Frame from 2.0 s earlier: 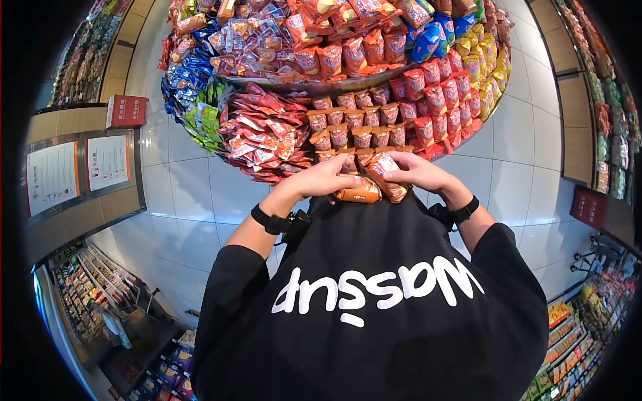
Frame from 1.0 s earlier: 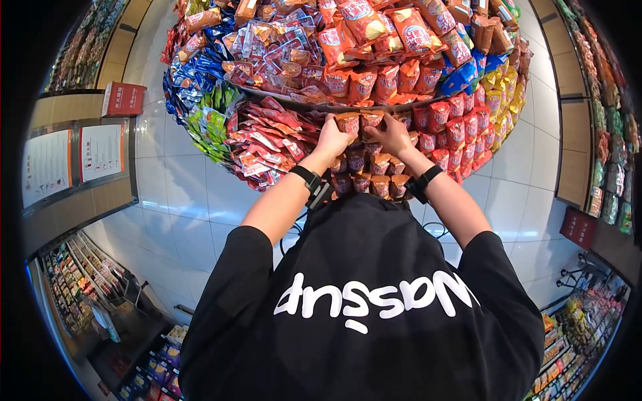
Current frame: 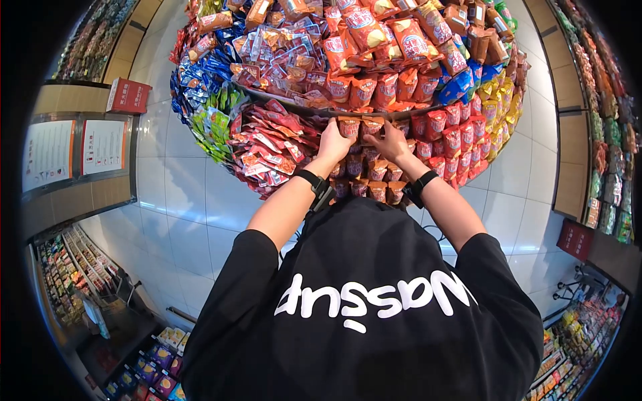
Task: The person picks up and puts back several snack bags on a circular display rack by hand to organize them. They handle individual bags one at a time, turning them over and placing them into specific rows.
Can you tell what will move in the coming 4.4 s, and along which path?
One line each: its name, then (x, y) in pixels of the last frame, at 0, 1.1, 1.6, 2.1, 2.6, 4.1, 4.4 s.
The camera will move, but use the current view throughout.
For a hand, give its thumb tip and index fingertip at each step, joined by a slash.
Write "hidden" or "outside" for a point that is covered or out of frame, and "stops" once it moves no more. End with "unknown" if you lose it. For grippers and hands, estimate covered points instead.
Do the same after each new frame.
orange-brown snack bag: (215, 21) (215, 21) (215, 21) (215, 21) (215, 21) (188, 37) (166, 70)
left hand: (357, 136)/(342, 121) (259, 165)/(253, 155) (222, 172)/(219, 166) (181, 179)/(178, 172) (179, 73)/(179, 74) (192, 45)/(188, 43) (166, 80)/(169, 75)
right hand: (365, 137)/(380, 122) (418, 135)/(420, 126) (372, 200)/(374, 194) (352, 229)/(353, 223) (292, 206)/(294, 202) (248, 17)/(269, 12) (248, 13)/(272, 7)

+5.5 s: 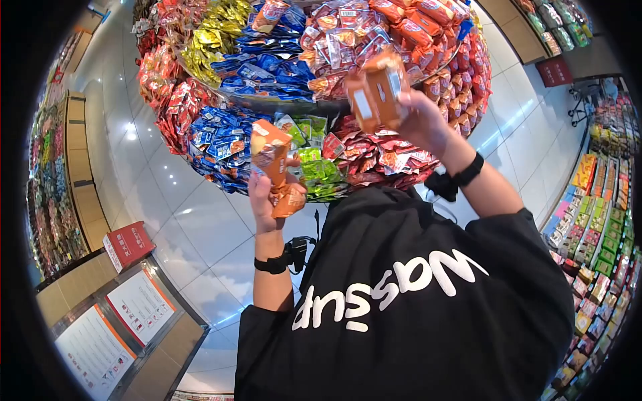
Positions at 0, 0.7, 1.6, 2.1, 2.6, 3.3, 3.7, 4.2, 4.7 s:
orange-brown snack bag: (288, 200) (452, 196) (459, 178) (463, 183) (501, 194) (507, 189) (508, 187) (509, 170) (512, 152)
orange-brown snack bag: (269, 150) (468, 159) (463, 132) (459, 145) (499, 171) (507, 168) (507, 162) (510, 137) (515, 116)
orange-brown snack bag: (365, 102) (463, 149) (469, 144) (464, 147) (496, 163) (502, 159) (503, 156) (508, 139) (510, 121)
orange-brown snack bag: (388, 85) (478, 142) (499, 112) (480, 91) (457, 75) (454, 73) (451, 74) stops
left hand: (262, 178)/(278, 154) (470, 175)/(461, 158) (452, 146)/(465, 138) (455, 166)/(461, 146) (502, 193)/(497, 168) (511, 188)/(506, 166) (510, 183)/(505, 160) (512, 157)/(507, 139) (519, 131)/(508, 118)
right hand: (402, 95)/(371, 81) (479, 160)/(469, 141) (503, 123)/(501, 103) (487, 90)/(481, 78) (466, 75)/(461, 65) (458, 77)/(457, 62) (455, 77)/(451, 64) (515, 108)/(505, 106) (520, 119)/(506, 103)

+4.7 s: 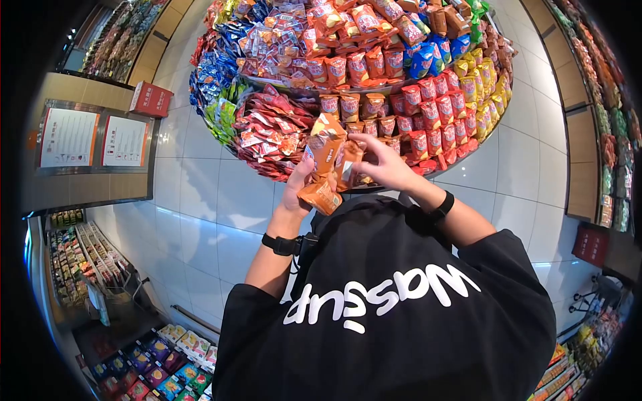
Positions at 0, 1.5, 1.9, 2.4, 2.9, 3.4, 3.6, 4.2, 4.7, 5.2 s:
orange-brown snack bag: (321, 196) (283, 196) (310, 184) (295, 199) (252, 194) (254, 157) (272, 148) (361, 134) (360, 120) (360, 119)
orange-brown snack bag: (325, 145) (275, 147) (320, 143) (353, 123) (335, 119) (337, 119) stops
orange-brown snack bag: (348, 163) (387, 103) stops
left hand: (303, 159)/(331, 151) (261, 162)/(285, 151) (320, 162)/(315, 147) (303, 175)/(302, 169) (259, 171)/(264, 169) (256, 129)/(266, 134) (268, 122)/(278, 126) (330, 142)/(323, 133) (346, 127)/(328, 122) (347, 125)/(328, 120)
right hand: (355, 164)/(350, 136) (392, 104)/(387, 89) (345, 125)/(343, 127) (365, 118)/(362, 120) (341, 130)/(349, 119) (294, 136)/(301, 130) (264, 160)/(276, 145) (358, 141)/(367, 131) (363, 127)/(370, 114) (360, 126)/(373, 115)

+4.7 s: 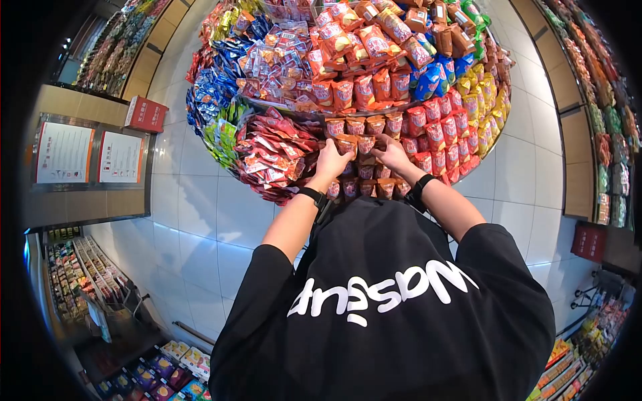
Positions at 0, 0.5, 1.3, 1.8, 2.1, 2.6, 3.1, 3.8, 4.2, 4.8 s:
left hand: (353, 152)/(334, 147) (354, 150)/(334, 145) (302, 176)/(299, 174) (271, 187)/(274, 185) (298, 191)/(299, 189) (358, 205)/(352, 201) (390, 171)/(370, 151) (403, 161)/(378, 154) (478, 161)/(460, 157) (464, 156)/(451, 151)
right hand: (369, 152)/(375, 137) (366, 150)/(378, 138) (411, 56)/(418, 50) (406, 118)/(407, 113) (417, 194)/(418, 190) (463, 248)/(465, 240) (484, 258)/(485, 252) (514, 180)/(512, 174) (522, 86)/(518, 83) (462, 20)/(462, 22)

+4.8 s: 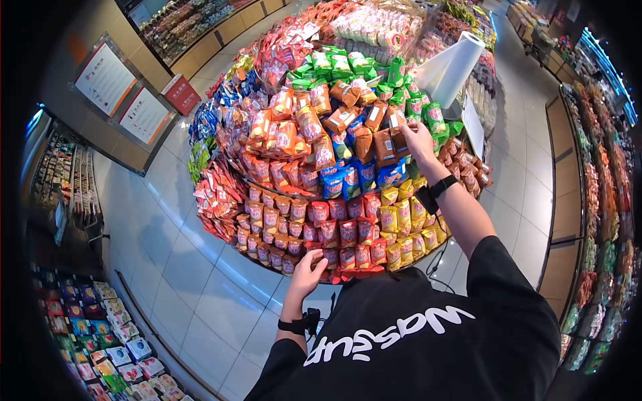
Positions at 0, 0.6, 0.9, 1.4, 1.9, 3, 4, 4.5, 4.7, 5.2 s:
brown snack bag: (397, 125) (439, 167) (459, 192) (434, 203) (382, 222) (383, 193) (463, 200) (481, 211) (484, 212) (488, 202)
brown snack bag: (400, 144) (400, 144) (400, 144) (400, 144) (396, 140) (400, 175) (483, 173) (474, 156) stops
left hand: (325, 260)/(320, 252) (412, 224)/(401, 204) (459, 199)/(444, 184) (428, 213)/(413, 199) (368, 227)/(361, 216) (379, 181)/(384, 173) (461, 194)/(458, 185) (478, 206)/(475, 203) (483, 207)/(477, 203) (483, 198)/(480, 193)
right hand: (400, 126)/(407, 128) (457, 160)/(444, 160) (474, 183)/(462, 181) (431, 148)/(431, 146) (396, 143)/(402, 151) (401, 192)/(415, 170) (489, 183)/(490, 170) (478, 162)/(480, 156) (473, 163)/(476, 157) (478, 162)/(477, 153)

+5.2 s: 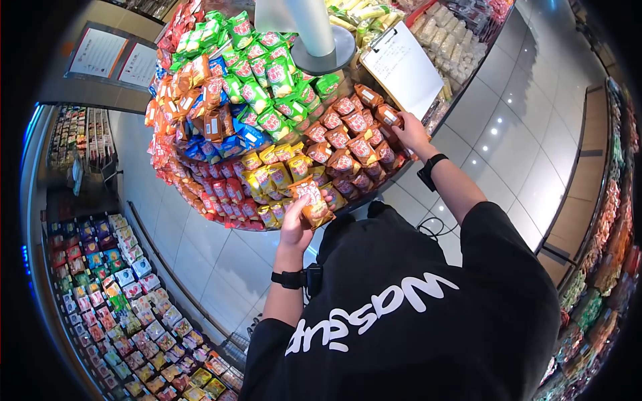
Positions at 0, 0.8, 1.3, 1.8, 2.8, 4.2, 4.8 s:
brown snack bag: (312, 203) (343, 175) (417, 136) (411, 136) (320, 163) hidden hidden
brown snack bag: (214, 126) (214, 126) (214, 126) (214, 126) (212, 127) (313, 188) (304, 202)
left hand: (303, 196)/(316, 185) (329, 166)/(346, 158) (347, 180)/(358, 177) (310, 192)/(326, 189) (223, 218)/(234, 212) (306, 184)/(312, 176) (296, 198)/(300, 192)
right hand: (394, 127)/(400, 114) (356, 186)/(358, 166) (418, 148)/(426, 133) (415, 147)/(419, 127) (205, 139)/(225, 114) (394, 131)/(408, 119) (393, 127)/(405, 120)

